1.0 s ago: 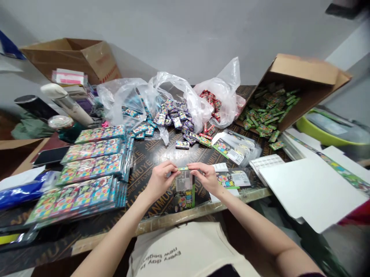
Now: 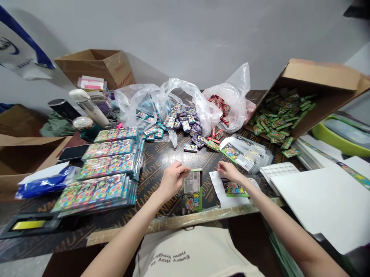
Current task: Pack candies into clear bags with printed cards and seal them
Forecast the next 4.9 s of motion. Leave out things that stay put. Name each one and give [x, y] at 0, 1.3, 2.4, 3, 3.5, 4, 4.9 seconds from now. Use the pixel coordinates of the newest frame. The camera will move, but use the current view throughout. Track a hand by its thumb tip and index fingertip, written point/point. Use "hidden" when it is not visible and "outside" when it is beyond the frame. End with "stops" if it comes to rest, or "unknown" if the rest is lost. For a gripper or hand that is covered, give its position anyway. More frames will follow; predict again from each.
clear package with printed card: [193, 191] [171, 183] [188, 192] [189, 194] [187, 174] [159, 151] [157, 151]
clear package with printed card: [238, 156] [238, 156] [238, 156] [238, 156] [238, 156] [238, 153] [175, 195]
left hand: [186, 173]/[191, 173] [175, 206]/[187, 183] [186, 175]/[189, 174] [189, 175]/[184, 177] [181, 181]/[185, 170] [175, 160]/[172, 151] [180, 177]/[189, 175]
right hand: [218, 169]/[219, 171] [212, 173]/[212, 172] [199, 167]/[199, 162] [185, 171]/[191, 171] [209, 160]/[208, 157] [238, 163]/[236, 157] [185, 170]/[187, 161]

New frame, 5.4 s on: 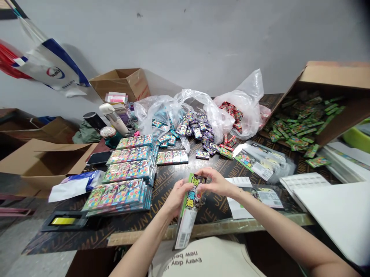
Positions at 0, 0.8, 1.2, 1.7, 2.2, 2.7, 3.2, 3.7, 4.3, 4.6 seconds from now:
clear package with printed card: [188, 211] [193, 187] [205, 188] [203, 189] [203, 190] [204, 199] [208, 198] [207, 200] [204, 196] [188, 188]
left hand: [194, 185]/[197, 183] [186, 175]/[186, 170] [199, 193]/[201, 188] [198, 201]/[199, 186] [200, 194]/[198, 187] [187, 177]/[200, 179] [201, 180]/[204, 179] [203, 179]/[202, 180] [199, 181]/[198, 183] [171, 181]/[170, 175]
right hand: [197, 189]/[196, 178] [198, 196]/[195, 193] [212, 162]/[208, 168] [208, 173]/[206, 169] [215, 165]/[205, 168] [208, 174]/[205, 176] [215, 179]/[212, 175] [212, 179]/[210, 179] [215, 199]/[218, 176] [197, 182]/[194, 181]

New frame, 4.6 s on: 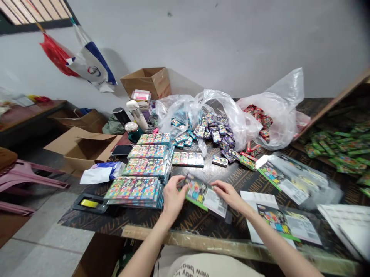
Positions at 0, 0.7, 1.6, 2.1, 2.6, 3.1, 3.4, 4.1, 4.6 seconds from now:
clear package with printed card: [205, 197] [200, 204] [198, 204] stops
teal candy box: hidden hidden [219, 160] [230, 207] [224, 204] [216, 199] hidden hidden hidden
purple candy box: hidden hidden hidden hidden hidden hidden [235, 158] [228, 195] [226, 199]
left hand: [187, 185]/[186, 179] [211, 204]/[217, 192] [221, 166]/[219, 163] [217, 207]/[213, 184] [206, 217]/[206, 187] [205, 212]/[204, 184] [208, 216]/[217, 192] [230, 195]/[225, 202] [208, 220]/[209, 187]
right hand: [215, 191]/[211, 189] [180, 148]/[176, 137] [223, 175]/[220, 155] [239, 225]/[226, 197] [229, 219]/[224, 191] [224, 207]/[223, 186] [233, 164]/[232, 158] [230, 193]/[231, 170] [231, 210]/[227, 189]

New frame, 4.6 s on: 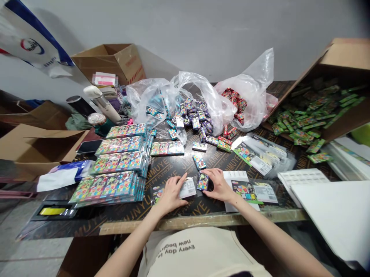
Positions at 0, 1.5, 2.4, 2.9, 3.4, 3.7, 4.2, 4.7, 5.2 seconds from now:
red candy box: hidden [209, 157] [203, 200] [199, 179] [201, 186] [202, 189] [199, 186] [197, 188] hidden
green candy box: hidden [211, 148] [209, 159] [209, 159] [209, 159] [209, 159] [209, 159] [208, 160] [197, 183]
left hand: [187, 204]/[187, 174] [192, 199]/[188, 172] [198, 198]/[198, 193] [198, 184]/[197, 182] [188, 202]/[186, 174] [188, 202]/[185, 174] [187, 201]/[185, 174] [191, 198]/[184, 173] [196, 186]/[196, 183]
right hand: [207, 191]/[203, 173] [215, 150]/[212, 149] [208, 208]/[194, 182] [202, 189]/[202, 167] [203, 199]/[203, 173] [206, 202]/[203, 173] [200, 191]/[202, 170] [213, 166]/[210, 151] [199, 194]/[199, 170]

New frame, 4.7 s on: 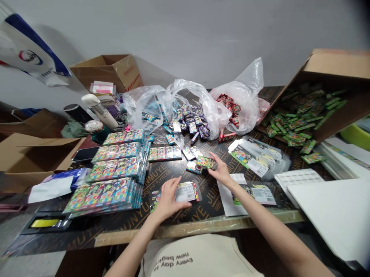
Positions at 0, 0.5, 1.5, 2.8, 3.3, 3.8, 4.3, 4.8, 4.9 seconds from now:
clear package with printed card: [175, 196] [170, 199] [172, 198] [189, 205] [188, 206] [190, 207] [194, 203] stops
green candy box: [205, 162] [195, 186] [198, 192] hidden hidden hidden hidden hidden hidden
left hand: [189, 202]/[182, 177] [193, 189]/[194, 186] [185, 212]/[181, 182] [181, 180]/[185, 178] [186, 181]/[187, 182] [189, 181]/[188, 184] [188, 183]/[195, 182] stops
right hand: [210, 169]/[207, 153] [198, 197]/[197, 173] [201, 204]/[195, 183] [193, 177]/[196, 173] [200, 179]/[198, 177] [199, 180]/[198, 182] [232, 170]/[231, 169] [231, 174]/[229, 176] [233, 174]/[231, 175]

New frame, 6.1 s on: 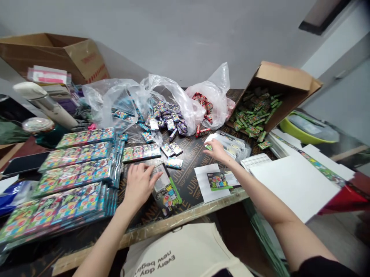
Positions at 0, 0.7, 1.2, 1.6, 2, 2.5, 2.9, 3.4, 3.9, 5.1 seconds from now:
clear package with printed card: [164, 188] [151, 186] [171, 193] [169, 198] [168, 198] [167, 200] [167, 198] [146, 147] [140, 150] [136, 149]
clear package with printed card: hidden hidden [219, 151] [219, 151] [219, 151] [219, 151] [219, 151] [219, 151] [220, 145] [169, 176]
teal candy box: [173, 163] [173, 163] [173, 163] [173, 163] [173, 163] [174, 158] [174, 154] [174, 149] [187, 147] [187, 147]
left hand: [161, 174]/[158, 166] [168, 193]/[174, 183] [164, 180]/[165, 173] [170, 180]/[173, 176] [167, 183]/[171, 182] [166, 184]/[163, 187] [170, 188]/[164, 179] [154, 155]/[160, 145] [153, 157]/[154, 148] [158, 165]/[179, 160]
right hand: [203, 152]/[203, 147] [219, 163]/[216, 165] [182, 167]/[184, 152] [177, 175]/[178, 161] [179, 165]/[175, 159] [163, 179]/[168, 179] [165, 174]/[165, 166] [166, 162]/[165, 153] [204, 149]/[210, 138] [178, 166]/[185, 151]

